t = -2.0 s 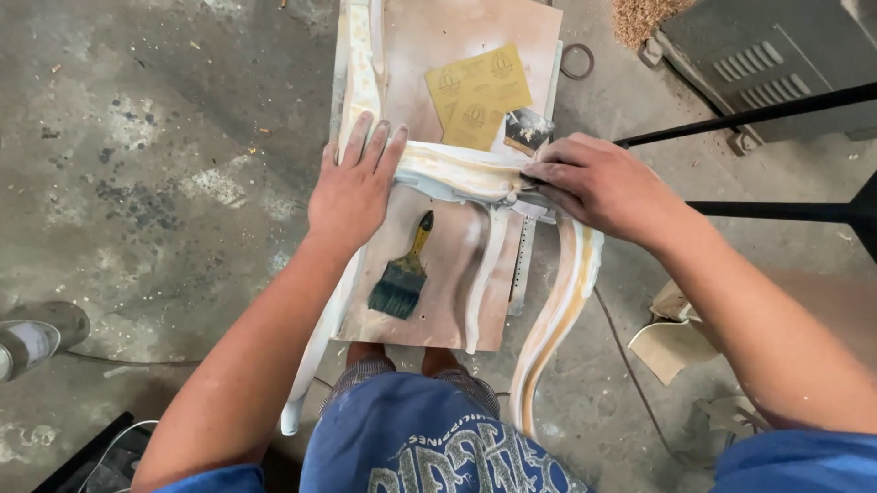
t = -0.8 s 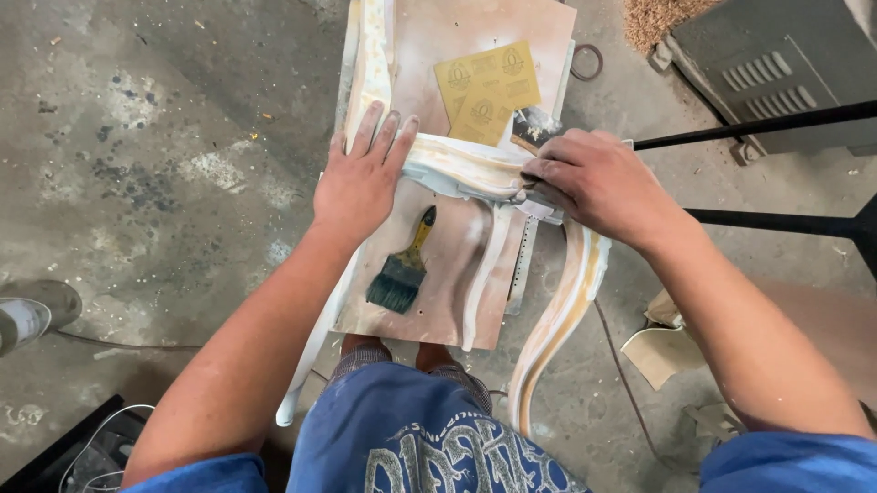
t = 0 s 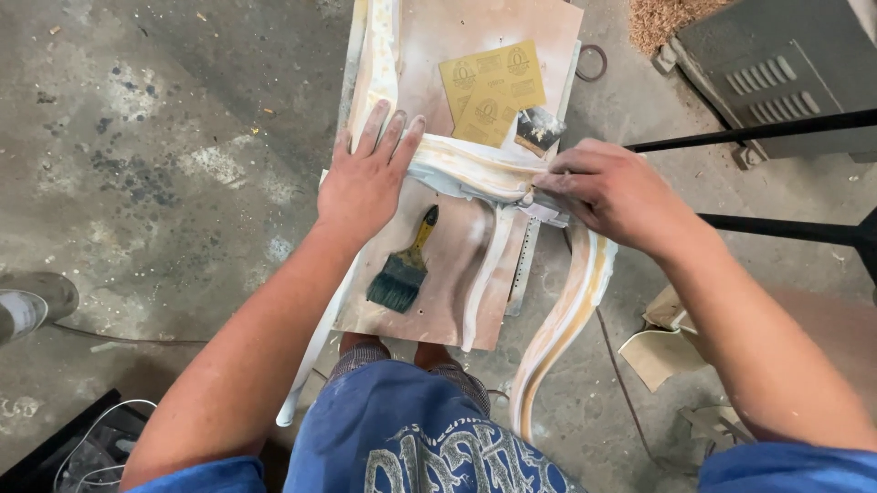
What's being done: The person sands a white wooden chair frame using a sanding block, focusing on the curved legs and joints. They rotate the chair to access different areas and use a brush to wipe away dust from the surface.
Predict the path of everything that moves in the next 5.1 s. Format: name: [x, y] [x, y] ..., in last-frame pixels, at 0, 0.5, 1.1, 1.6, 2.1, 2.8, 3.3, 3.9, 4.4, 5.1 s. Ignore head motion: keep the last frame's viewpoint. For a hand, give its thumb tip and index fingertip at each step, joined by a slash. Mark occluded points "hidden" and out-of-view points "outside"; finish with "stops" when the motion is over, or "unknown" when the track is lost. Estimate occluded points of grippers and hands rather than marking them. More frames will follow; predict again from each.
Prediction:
small sanding block: [551, 177] [573, 179] [562, 176] [590, 184] [557, 181] [589, 190] [558, 179] [558, 179] [578, 180] [584, 184]
right hand: [547, 189]/[541, 189] [571, 205]/[552, 185] [560, 199]/[535, 180] [596, 208]/[578, 195] [558, 201]/[543, 188] [594, 228]/[574, 192] [562, 209]/[543, 180] [564, 209]/[543, 182] [578, 213]/[555, 184] [578, 213]/[565, 193]

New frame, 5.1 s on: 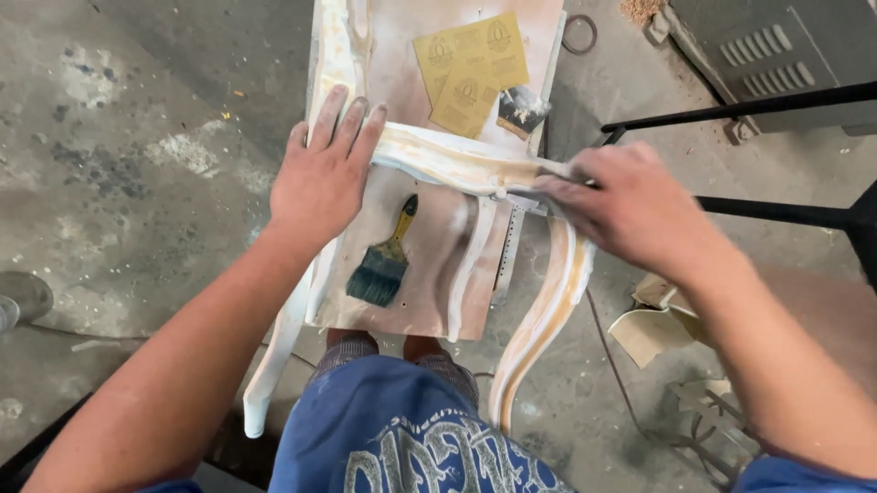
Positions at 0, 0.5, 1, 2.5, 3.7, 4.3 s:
small sanding block: [560, 177] [574, 178] [568, 176] [527, 162] [583, 188] [586, 189]
right hand: [554, 209]/[541, 187] [566, 216]/[551, 182] [561, 208]/[544, 181] [538, 178]/[516, 169] [580, 231]/[563, 186] [576, 224]/[560, 186]

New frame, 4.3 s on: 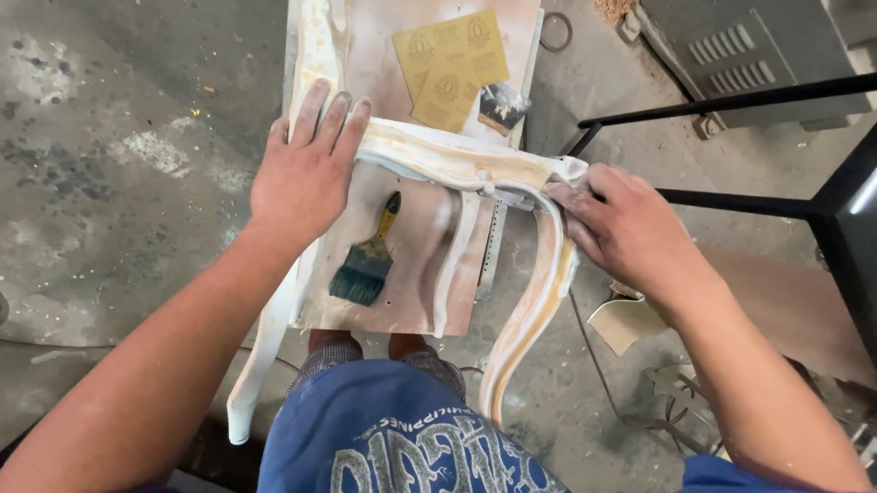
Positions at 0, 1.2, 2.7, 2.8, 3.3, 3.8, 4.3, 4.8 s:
white wooden chair frame: [422, 155] [425, 153] [421, 144] [423, 146] [423, 146] [426, 146] [430, 142] [406, 126]
small sanding block: [571, 188] [578, 196] [584, 199] [572, 197] [582, 234] [568, 210] [655, 314] [611, 374]
left hand: [341, 158]/[364, 105] [338, 157]/[363, 105] [341, 153]/[360, 101] [348, 155]/[364, 103] [345, 153]/[364, 103] [344, 154]/[365, 102] [364, 168]/[371, 96] [513, 230]/[533, 197]
right hand: [563, 222]/[547, 184] [569, 231]/[556, 191] [569, 233]/[560, 192] [556, 217]/[548, 185] [566, 238]/[564, 200] [552, 215]/[548, 180] [637, 318]/[630, 280] [605, 364]/[608, 357]

